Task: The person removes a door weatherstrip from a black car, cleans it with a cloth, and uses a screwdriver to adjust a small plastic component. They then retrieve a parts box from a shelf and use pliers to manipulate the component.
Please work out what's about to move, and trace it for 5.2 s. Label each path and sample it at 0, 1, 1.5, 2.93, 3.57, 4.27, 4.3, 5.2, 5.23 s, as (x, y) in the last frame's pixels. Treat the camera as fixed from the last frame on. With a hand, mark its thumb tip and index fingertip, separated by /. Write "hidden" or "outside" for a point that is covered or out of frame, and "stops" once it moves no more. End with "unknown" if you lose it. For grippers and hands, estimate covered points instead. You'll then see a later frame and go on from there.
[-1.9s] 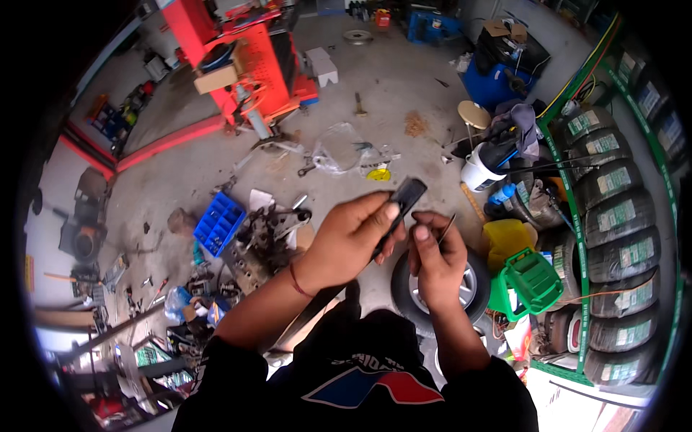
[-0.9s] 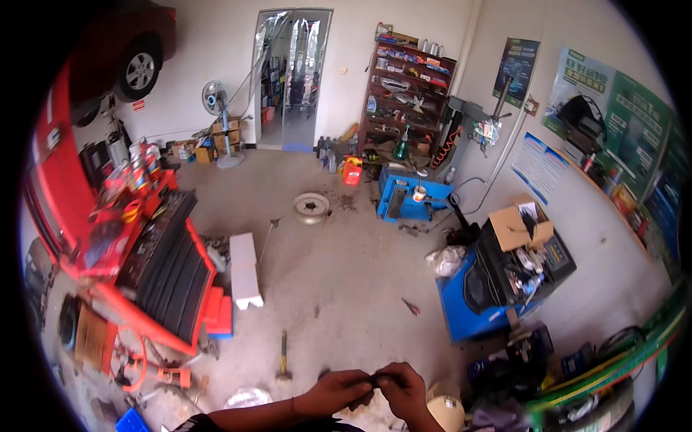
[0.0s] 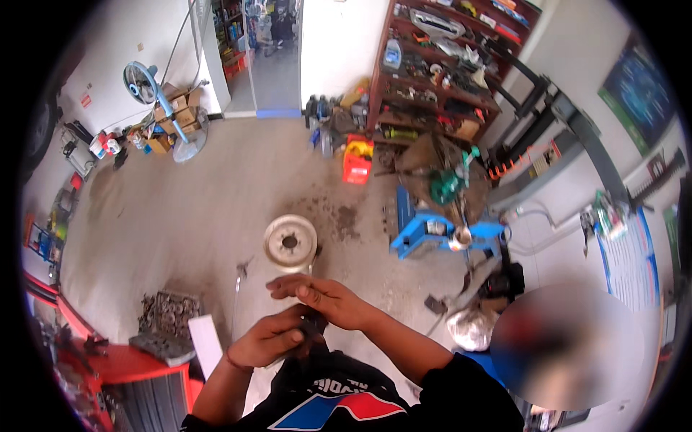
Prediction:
long black door weatherstrip: (314, 329) hidden hidden (330, 31) (316, 34) (308, 39) (308, 39) (288, 51) (287, 54)
small blue-handled screwdriver: hidden hidden hidden (326, 25) (305, 24) (294, 29) (293, 29) (278, 53) (274, 56)
clear plastic parts box: outside outside outside outside outside outside outside (311, 16) (302, 22)
left hand: (304, 334)/(320, 328) (301, 46)/(301, 53) (303, 33)/(303, 40) (329, 27)/(329, 31) (311, 26)/(312, 31) (301, 30)/(301, 37) (301, 30)/(301, 37) (292, 54)/(289, 56) (292, 57)/(288, 59)
right hand: (303, 290)/(282, 299) outside outside outside outside outside outside (313, 32)/(301, 37) (304, 37)/(292, 45)

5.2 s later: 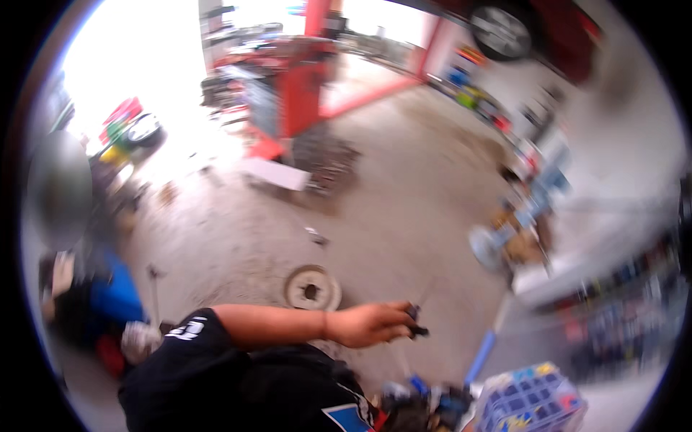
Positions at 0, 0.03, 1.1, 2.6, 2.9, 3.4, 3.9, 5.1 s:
long black door weatherstrip: (417, 330) (400, 322) (145, 139) (156, 91) (158, 98) (180, 87) (171, 93) (159, 115)
small blue-handled screwdriver: (416, 309) (398, 293) (142, 136) (157, 89) hidden hidden hidden hidden
clear plastic parts box: (528, 402) (518, 381) (153, 155) (146, 92) (144, 101) (158, 96) (153, 96) (142, 114)
left hand: (400, 332)/(407, 330) (380, 324)/(388, 320) (144, 139)/(148, 143) (155, 89)/(156, 93) (161, 96)/(162, 99) (174, 91)/(175, 94) (169, 87)/(169, 91) (152, 124)/(151, 127)
right hand: (506, 406)/(504, 384) (495, 386)/(489, 364) (173, 142)/(161, 151) (159, 89)/(153, 98) (157, 94)/(153, 102) (170, 94)/(171, 99) (164, 91)/(167, 95) (145, 188)/(144, 190)

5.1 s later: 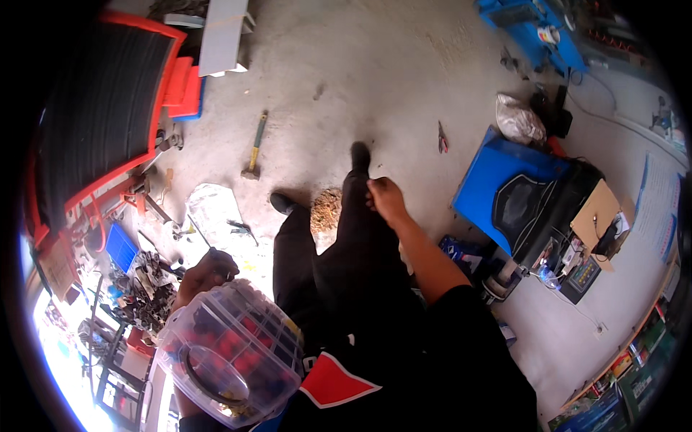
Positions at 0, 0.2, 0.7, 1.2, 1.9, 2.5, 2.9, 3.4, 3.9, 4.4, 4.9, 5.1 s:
long black door weatherstrip: (178, 272) (243, 202) (356, 114) (372, 122) (228, 260) (247, 387) (188, 383) (181, 405) (197, 412) (197, 404) (215, 398) (221, 389)
small blue-handled screwdriver: hidden (272, 217) (390, 191) (396, 171) (352, 163) (221, 324) (196, 363) (191, 391) (205, 400) (205, 396) (207, 374) (205, 361)
clear plastic parts box: (230, 353) (286, 299) (395, 196) (416, 192) (399, 265) (223, 407) (203, 397) (191, 397) (171, 394) (190, 381) (191, 364) (192, 357)
red-handled needle-nose pliers: (442, 137) (442, 137) (442, 137) (432, 141) (430, 152) (172, 410) hidden hidden hidden (176, 372) (180, 356) (181, 349)
left hand: (222, 272)/(231, 272) (304, 232)/(306, 228) (400, 170)/(403, 172) (413, 154)/(409, 158) (360, 232)/(352, 228) (203, 360)/(199, 350) (192, 388)/(195, 381) (184, 407)/(186, 404) (198, 414)/(200, 411) (197, 406)/(199, 404) (200, 382)/(202, 381) (201, 371)/(203, 369)
right hand: (369, 181)/(369, 186) (414, 180)/(414, 185) (440, 145)/(445, 146) (428, 149)/(433, 152) (426, 167)/(421, 156) (188, 414)/(181, 399) (182, 388)/(195, 381) (171, 387)/(184, 385) (154, 382)/(161, 379) (177, 373)/(182, 369) (182, 358)/(184, 353) (184, 351)/(184, 347)

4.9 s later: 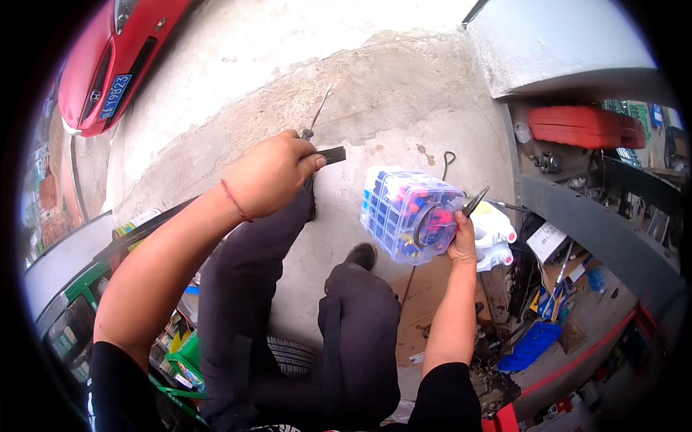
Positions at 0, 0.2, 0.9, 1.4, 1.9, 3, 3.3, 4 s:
long black door weatherstrip: (162, 219) (197, 164) (333, 122) (332, 140) (344, 158) (358, 174) (359, 175) (357, 167)
small blue-handled screwdriver: (310, 127) (345, 117) stops
clear plastic parts box: (413, 214) (411, 162) (401, 138) stops
red-handled needle-nose pliers: (468, 210) (460, 176) (391, 155) (390, 205) (395, 218) (400, 216) (405, 216) (382, 225)
left hand: (322, 161)/(310, 163) (347, 137)/(338, 142) (329, 126)/(334, 127) (317, 148)/(336, 145) (329, 160)/(343, 161) (340, 177)/(354, 176) (342, 177)/(355, 176) (343, 169)/(355, 167)
right hand: (458, 211)/(448, 200) (451, 171)/(448, 171) (401, 157)/(387, 149) (388, 235)/(388, 211) (401, 255)/(393, 238) (412, 242)/(406, 223) (418, 248)/(411, 223) (381, 260)/(380, 237)

